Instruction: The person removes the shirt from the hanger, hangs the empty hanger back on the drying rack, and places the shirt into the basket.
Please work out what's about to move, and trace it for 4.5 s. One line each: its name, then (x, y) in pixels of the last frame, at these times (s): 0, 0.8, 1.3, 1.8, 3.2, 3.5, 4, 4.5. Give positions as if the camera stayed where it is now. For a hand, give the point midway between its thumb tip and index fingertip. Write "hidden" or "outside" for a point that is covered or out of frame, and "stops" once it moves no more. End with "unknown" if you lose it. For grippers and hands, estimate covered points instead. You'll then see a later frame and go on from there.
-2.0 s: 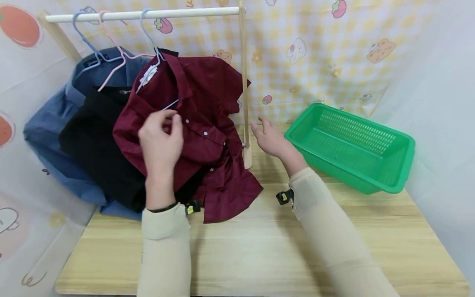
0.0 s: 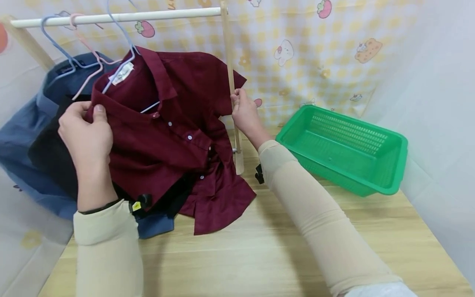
maroon button-up shirt: (174, 139) (169, 144) (160, 153) (157, 165) (236, 184) (245, 187) stops
light blue hanger: (134, 68) (112, 86) (112, 108) (127, 124) (249, 152) (257, 155) stops
left hand: (91, 101) (75, 130) (65, 154) (61, 165) (190, 164) (201, 166) (199, 164) (196, 161)
right hand: (230, 93) (229, 94) (229, 87) (223, 96) (312, 159) (322, 161) stops

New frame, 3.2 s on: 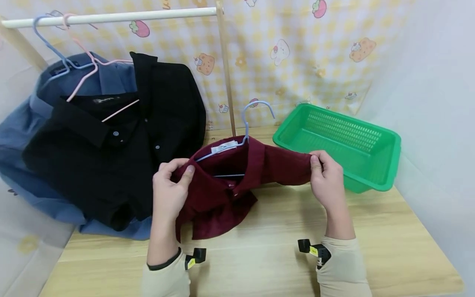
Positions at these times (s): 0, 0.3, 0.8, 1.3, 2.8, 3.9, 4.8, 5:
maroon button-up shirt: (234, 183) (243, 186) (242, 185) (240, 184) (244, 182) (248, 184) (240, 187) (241, 187)
light blue hanger: (246, 152) (254, 154) (253, 153) (252, 151) (258, 147) (268, 153) stops
left hand: (188, 164) (199, 167) (197, 164) (194, 161) (195, 161) (208, 163) (195, 161) (198, 161)
right hand: (309, 158) (318, 159) (317, 160) (315, 159) (316, 157) (298, 156) (297, 165) (300, 169)

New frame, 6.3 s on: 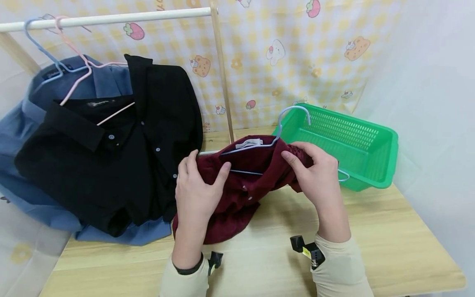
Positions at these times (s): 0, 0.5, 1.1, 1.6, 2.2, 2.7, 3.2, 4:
light blue hanger: (276, 152) (276, 154) (279, 152) (284, 154) (286, 157) (286, 156) (282, 155) (282, 156)
left hand: (208, 156) (190, 156) (185, 160) (186, 160) (191, 162) (199, 177) (226, 183) (208, 166)
right hand: (284, 150) (284, 154) (289, 152) (292, 155) stops

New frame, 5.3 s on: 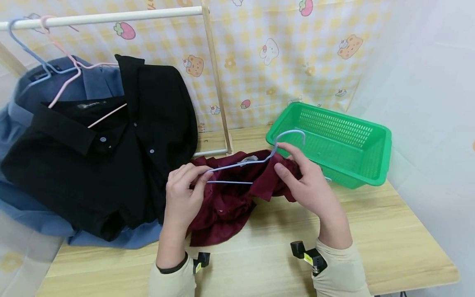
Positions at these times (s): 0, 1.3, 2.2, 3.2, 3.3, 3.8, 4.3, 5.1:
maroon button-up shirt: (237, 192) (234, 193) (230, 196) (232, 195) (232, 196) (231, 196) (235, 196) (228, 199)
light blue hanger: (269, 165) (246, 167) (229, 164) (198, 160) (199, 159) (191, 153) (196, 154) (180, 142)
left hand: (208, 172) (186, 173) (171, 175) (143, 174) (143, 174) (136, 173) (139, 172) (125, 169)
right hand: (274, 157) (270, 169) (284, 168) (295, 160) (294, 162) (284, 177) (263, 202) (273, 182)

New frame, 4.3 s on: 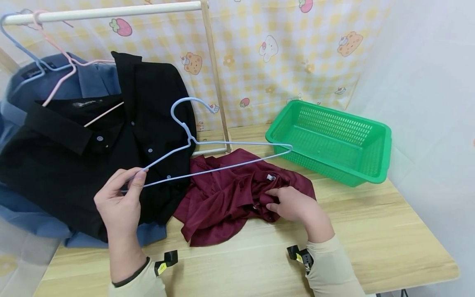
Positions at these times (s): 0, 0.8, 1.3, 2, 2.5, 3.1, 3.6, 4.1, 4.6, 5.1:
light blue hanger: (196, 153) (179, 141) (167, 144) (158, 111) (150, 51) (163, 59) (170, 69) (172, 71) stops
left hand: (137, 171) (123, 169) (100, 170) (96, 143) (82, 81) (106, 82) (119, 93) (123, 96) (123, 103) (122, 105)
right hand: (264, 201) (274, 181) (258, 150) (217, 81) (213, 81) stops

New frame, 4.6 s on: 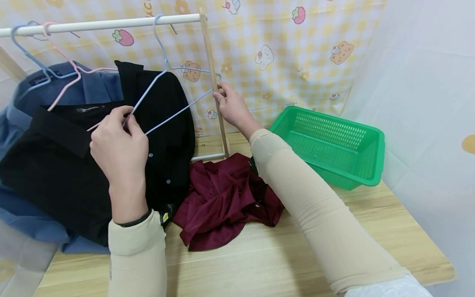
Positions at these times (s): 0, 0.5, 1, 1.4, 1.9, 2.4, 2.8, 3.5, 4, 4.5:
maroon button-up shirt: (226, 200) (226, 200) (226, 200) (226, 200) (226, 200) (239, 197) (241, 201) (248, 202) (250, 203) (248, 206)
left hand: (125, 109) (123, 111) (135, 114) (162, 125) (209, 187) (220, 203) (228, 211) (259, 225) (256, 229) (254, 214)
right hand: (211, 87) (211, 87) (211, 87) (224, 98) (262, 177) (272, 192) (273, 192) (264, 201) (250, 207) (252, 209)

